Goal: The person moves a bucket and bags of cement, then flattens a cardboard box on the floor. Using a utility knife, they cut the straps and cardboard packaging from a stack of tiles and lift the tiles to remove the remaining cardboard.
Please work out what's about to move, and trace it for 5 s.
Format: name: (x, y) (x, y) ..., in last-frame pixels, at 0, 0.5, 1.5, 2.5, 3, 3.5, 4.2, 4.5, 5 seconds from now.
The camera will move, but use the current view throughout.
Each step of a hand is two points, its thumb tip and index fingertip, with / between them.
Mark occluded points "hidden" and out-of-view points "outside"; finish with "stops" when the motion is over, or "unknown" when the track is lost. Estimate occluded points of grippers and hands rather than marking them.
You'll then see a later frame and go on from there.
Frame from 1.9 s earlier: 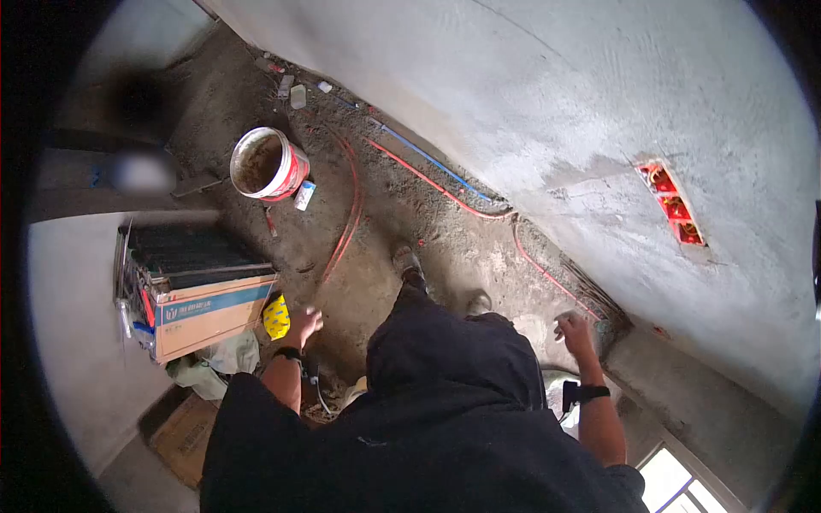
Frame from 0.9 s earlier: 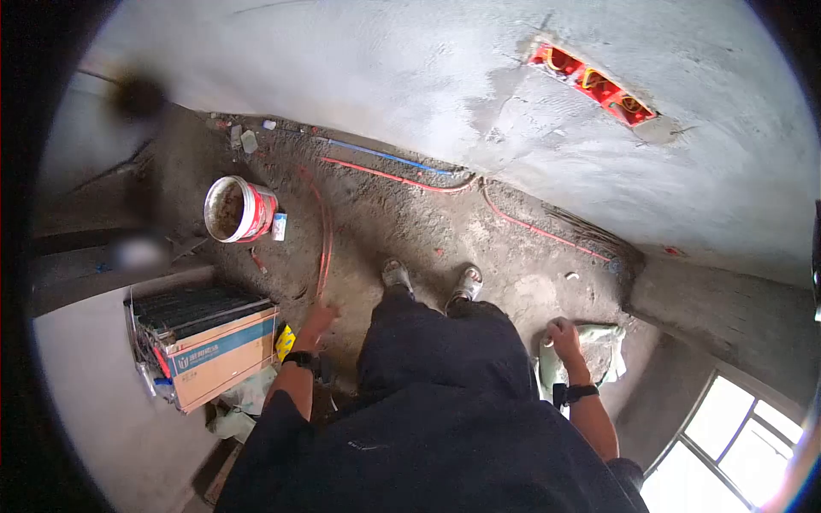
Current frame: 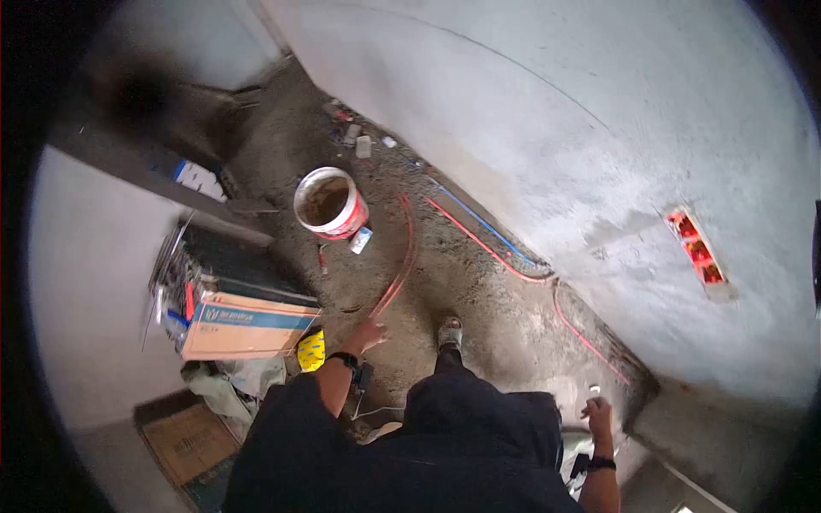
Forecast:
blue-handled paint roller in clear plastic bag: (166, 309) (166, 309) (166, 309) (166, 309) (162, 311) (149, 342) (156, 336) (157, 320) (148, 321)
long steel ruler: (160, 272) (160, 272) (160, 272) (160, 272) (160, 272) (158, 290) (157, 288) (154, 269) (163, 305)
left hand: (383, 331)/(385, 324) (405, 384)/(396, 383) (316, 421)/(318, 424) (180, 339)/(169, 347) (175, 315)/(167, 322) (162, 356)/(156, 361) (173, 341)/(170, 350) (173, 327)/(166, 340) (184, 299)/(168, 295)
right hand: (589, 403)/(586, 407) (595, 409)/(595, 409) (468, 315)/(472, 316) (194, 281)/(181, 276) (181, 294)/(171, 296) (173, 246)/(164, 242) (167, 242)/(169, 236) (177, 235)/(179, 228) (172, 264)/(172, 257)

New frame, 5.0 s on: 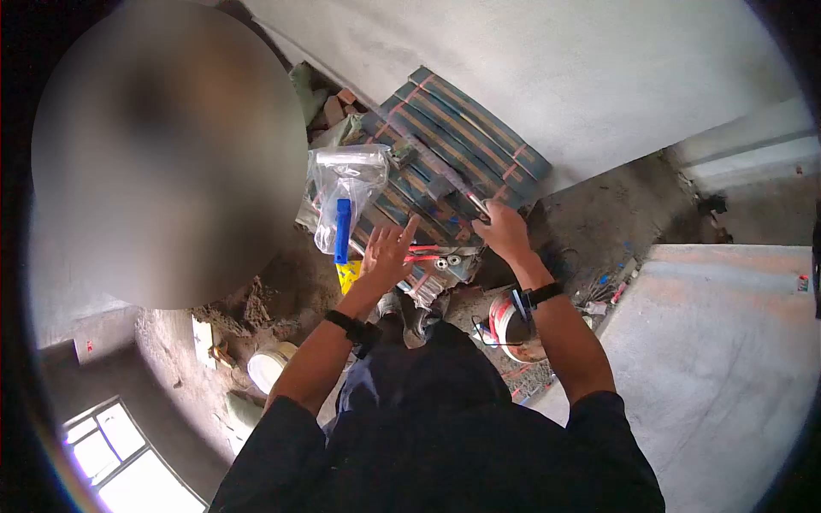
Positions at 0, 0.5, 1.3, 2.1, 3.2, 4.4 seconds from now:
long steel ruler: (391, 124) (382, 145) (376, 110) (461, 84) (359, 140) (377, 110)
red utility knife: (426, 259) (420, 251) (354, 264) (405, 151) (77, 394) (117, 369)
flat red hand tool: (426, 249) (396, 257) (348, 271) (397, 189) hidden (115, 359)
small gray square pad: (441, 187) (441, 187) (476, 172) (540, 222) hidden hidden
small olive-green block: (403, 151) (403, 151) (403, 151) (424, 153) hidden (118, 343)
left hand: (411, 264)/(414, 217) (407, 275)/(417, 226) (365, 279)/(355, 254) (422, 161)/(415, 146) unknown
right hand: (475, 221)/(487, 210) (492, 221)/(499, 209) (488, 184)/(489, 154) (543, 235)/(558, 205) (462, 264)/(476, 247) (424, 263)/(450, 248)

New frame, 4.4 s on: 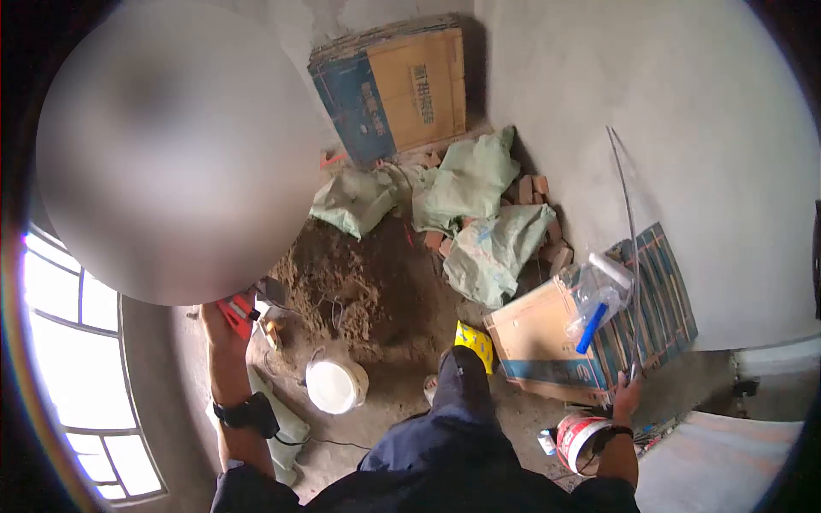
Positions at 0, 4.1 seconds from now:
long steel ruler: (634, 244) (451, 61)
red utility knife: (236, 319) (345, 37)
flat red hand tool: (244, 305) (343, 49)
small olive-green block: (268, 290) (345, 41)
left hand: (211, 276)/(228, 252) (394, 43)/(400, 43)
right hand: (621, 374)/(638, 369) (458, 90)/(469, 83)

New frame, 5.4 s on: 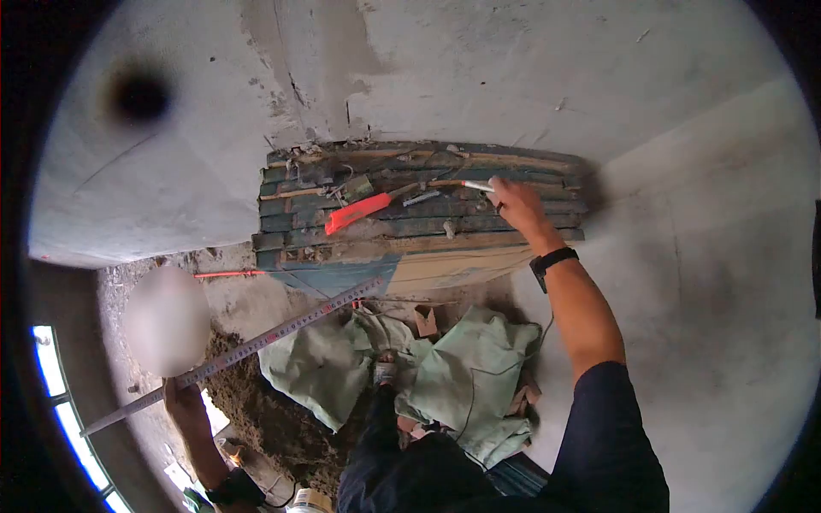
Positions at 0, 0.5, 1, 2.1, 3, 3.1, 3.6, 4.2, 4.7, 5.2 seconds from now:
long steel ruler: (237, 351) (295, 288) (424, 153) hidden hidden hidden hidden hidden hidden hidden
red utility knife: (362, 209) (362, 209) (362, 209) (505, 475) outside outside outside outside outside outside
left hand: (179, 377)/(175, 367) (256, 281)/(261, 278) (408, 153)/(415, 162) outside outside outside outside outside outside outside
right hand: (491, 199)/(496, 187) (472, 260)/(476, 230) (504, 355)/(510, 329) outside/(523, 512) outside outside outside outside outside outside

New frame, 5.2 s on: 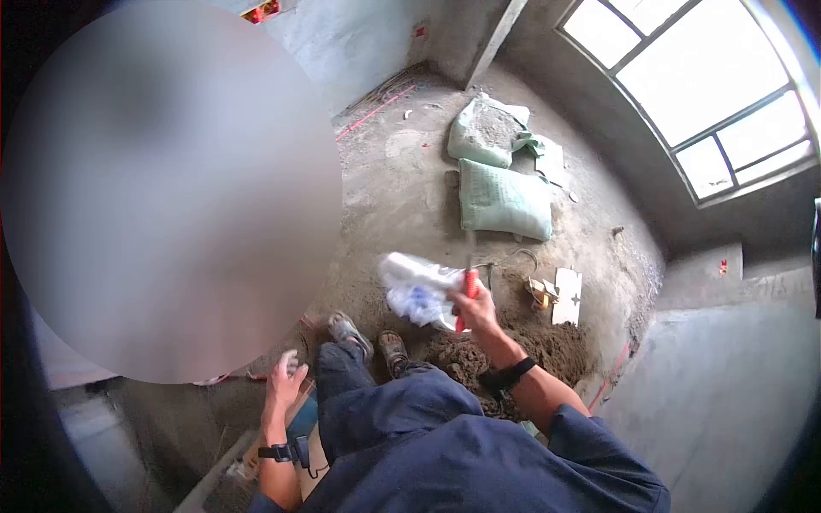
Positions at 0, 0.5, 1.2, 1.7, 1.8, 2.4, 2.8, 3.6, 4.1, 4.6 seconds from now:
blue-handled paint roller in clear plastic bag: (421, 287) (476, 238) (517, 191) stops
red utility knife: (470, 285) (509, 235) (564, 187) (462, 181) (435, 180) (244, 365) (205, 414) (239, 493) (242, 491) (229, 490)
left hand: (305, 367)/(294, 352) (253, 328)/(253, 327) (290, 235)/(288, 235) (299, 288)/(296, 287) (295, 341)/(287, 341) (355, 469)/(358, 468) (256, 466)/(264, 473) (251, 473)/(255, 472) (251, 471)/(255, 468) (324, 445)/(327, 440)
right hand: (449, 293)/(452, 291) (493, 231)/(496, 235) (553, 183)/(556, 187) (461, 189)/(465, 188) (431, 190)/(433, 185) (253, 369)/(244, 362) (206, 411)/(206, 412) (225, 488)/(238, 496) (235, 493)/(239, 491) (214, 485)/(228, 495)

